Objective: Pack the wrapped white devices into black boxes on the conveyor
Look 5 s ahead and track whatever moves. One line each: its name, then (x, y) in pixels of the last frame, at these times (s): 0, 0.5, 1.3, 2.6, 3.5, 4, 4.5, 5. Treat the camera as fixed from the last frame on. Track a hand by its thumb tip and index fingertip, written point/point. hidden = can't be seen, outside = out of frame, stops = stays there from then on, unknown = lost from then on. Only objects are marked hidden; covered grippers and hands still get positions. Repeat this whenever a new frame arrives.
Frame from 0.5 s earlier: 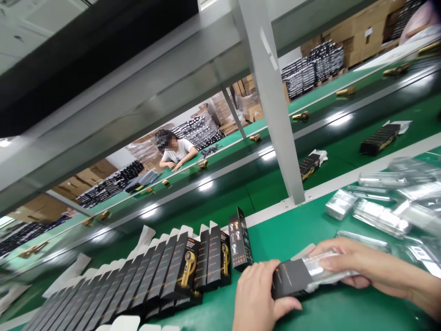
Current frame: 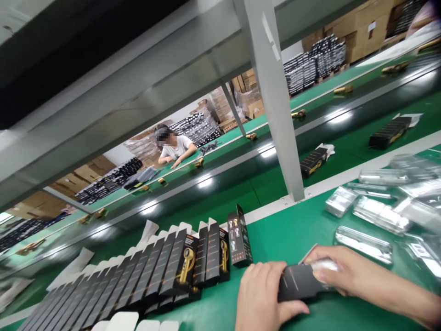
black retail box: (296, 282) (299, 278) (284, 272) (279, 282) (312, 302) (317, 314) (318, 320) (315, 327)
white wrapped device: (325, 269) (324, 275) (320, 264) hidden (279, 274) (268, 280) (266, 287) (263, 282)
left hand: (321, 325)/(287, 268) (316, 315)/(287, 265) (296, 297)/(276, 258) unknown
right hand: (311, 270)/(306, 272) (302, 248)/(305, 275) (308, 279)/(310, 278) (293, 298)/(276, 262) (299, 306)/(287, 268) (300, 304)/(284, 276) (312, 304)/(290, 288) (316, 301)/(313, 313)

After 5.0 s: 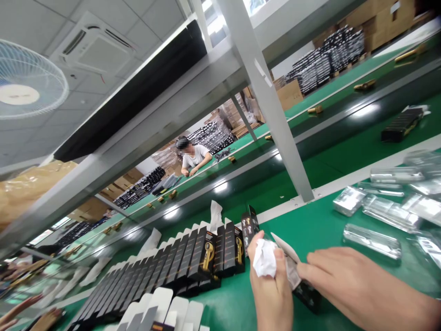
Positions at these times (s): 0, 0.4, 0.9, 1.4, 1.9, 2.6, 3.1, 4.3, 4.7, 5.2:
black retail box: (303, 290) (304, 281) (265, 191) (275, 180) stops
white wrapped device: (265, 258) (295, 269) (289, 176) (300, 174) stops
white wrapped device: (216, 215) (216, 215) (216, 215) (216, 215) (238, 183) (282, 253) (276, 257) (300, 274) (288, 263) (311, 228)
clear plastic tray: (372, 242) (372, 242) (372, 242) (372, 242) (372, 242) (338, 239) (342, 237) (313, 266) (306, 266) (327, 231)
left hand: (273, 249)/(260, 236) (317, 314)/(298, 258) (264, 206)/(257, 191) (258, 181)/(252, 178) (234, 187)/(233, 189) (271, 240)/(280, 238) (271, 242)/(279, 242) (305, 267)/(316, 249) (292, 253)/(297, 240) (250, 225)/(244, 219)
right hand: (313, 281)/(310, 290) (337, 283)/(323, 286) (359, 243)/(356, 227) unknown

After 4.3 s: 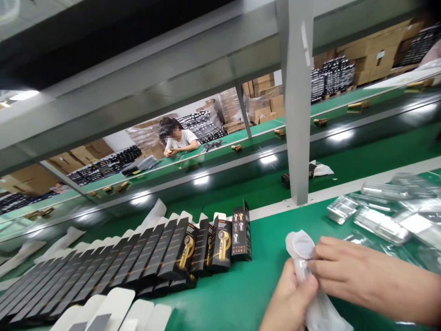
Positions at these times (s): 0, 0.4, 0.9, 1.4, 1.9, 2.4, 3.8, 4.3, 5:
black retail box: (241, 233) (241, 233) (241, 228) (275, 235) (288, 245) (299, 270) (275, 182) (276, 178) (276, 178)
white wrapped device: (311, 283) (296, 269) (317, 231) (340, 230) (350, 244) (344, 257) (287, 179) (320, 168) (320, 168)
white wrapped device: (153, 216) (153, 216) (153, 216) (153, 216) (153, 216) (153, 216) (153, 216) (153, 216) (231, 180)
clear plastic tray: (308, 271) (300, 271) (322, 236) (344, 236) (350, 248) (351, 257) hidden hidden hidden
left hand: (308, 274)/(314, 254) (290, 256)/(292, 242) (243, 221)/(235, 214) (276, 239)/(261, 230) (289, 261)/(274, 240) (316, 300)/(284, 255) (265, 196)/(256, 188) (231, 178)/(226, 175) (234, 179)/(235, 179)
right hand: (325, 289)/(319, 292) (318, 265)/(303, 243) (329, 240)/(315, 222) (353, 235)/(336, 221) (359, 240)/(338, 239) (353, 243)/(340, 254) (392, 253)/(397, 251) unknown

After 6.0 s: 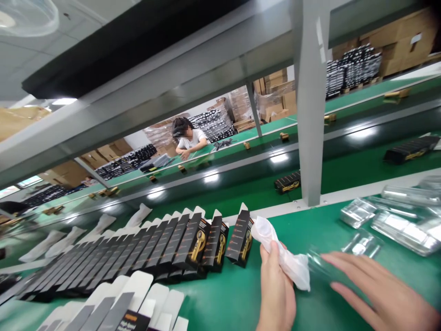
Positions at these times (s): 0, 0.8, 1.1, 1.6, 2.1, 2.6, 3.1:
black retail box: (241, 238) (241, 238) (248, 227) (285, 243) (325, 263) (285, 201) (304, 177)
white wrapped device: (281, 254) (300, 246) (312, 245) (331, 242) (347, 263) (291, 200) (281, 180)
clear plastic tray: (327, 268) (314, 256) (325, 252) (343, 245) (349, 262) hidden hidden
left hand: (270, 240)/(274, 238) (304, 257)/(293, 236) (253, 235)/(238, 225) (285, 260)/(272, 242) (312, 295)/(298, 256) (265, 217)/(258, 205) (290, 209)/(288, 200)
right hand: (332, 290)/(319, 264) (312, 265)/(298, 242) unknown

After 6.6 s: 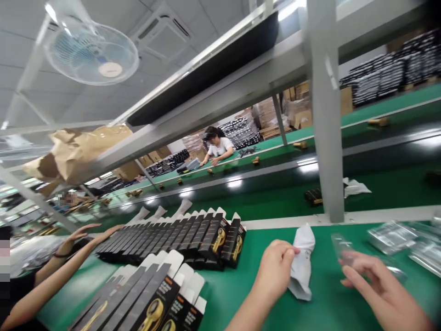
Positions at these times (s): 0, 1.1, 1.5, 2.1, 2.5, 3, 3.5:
black retail box: (234, 242) (234, 242) (234, 242) (234, 242) (238, 227) (280, 250) (295, 264)
white wrapped device: (302, 261) (287, 264) (312, 261) (311, 260) (333, 249) (339, 258) (346, 269)
clear plastic tray: (345, 252) (335, 253) (327, 265) (328, 273) (349, 259) (354, 267) (361, 277)
left hand: (292, 252)/(302, 253) (290, 243)/(291, 247) (292, 249)/(317, 247) (319, 268)/(312, 247) (251, 237)/(242, 223) (274, 261)/(268, 240) (302, 288)/(290, 255)
right hand: (348, 266)/(353, 276) (340, 266)/(342, 252) (331, 280)/(326, 259) (331, 289)/(320, 256) (349, 268)/(341, 246) unknown

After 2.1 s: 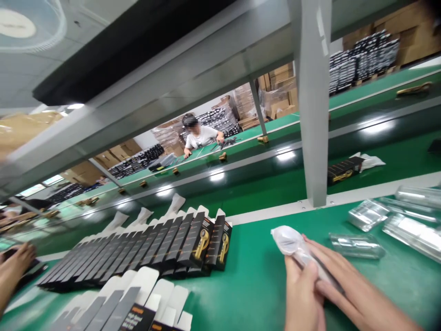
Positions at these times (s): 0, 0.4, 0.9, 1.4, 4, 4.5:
black retail box: (219, 242) (222, 228) (268, 245) (287, 261) (284, 185) (284, 185)
white wrapped device: (303, 256) (322, 237) (329, 247) (340, 260) (299, 177) (299, 177)
white wrapped device: (174, 206) (174, 206) (174, 206) (174, 206) (264, 227) (329, 248)
clear plastic tray: (318, 264) (335, 243) (341, 252) (350, 263) hidden hidden
left hand: (312, 262)/(300, 238) (237, 236)/(226, 222) (263, 258)/(255, 236) (295, 285)/(279, 250) (258, 220)/(264, 229) (326, 261)/(292, 241)
right hand: (322, 279)/(309, 246) (336, 253)/(326, 231) unknown

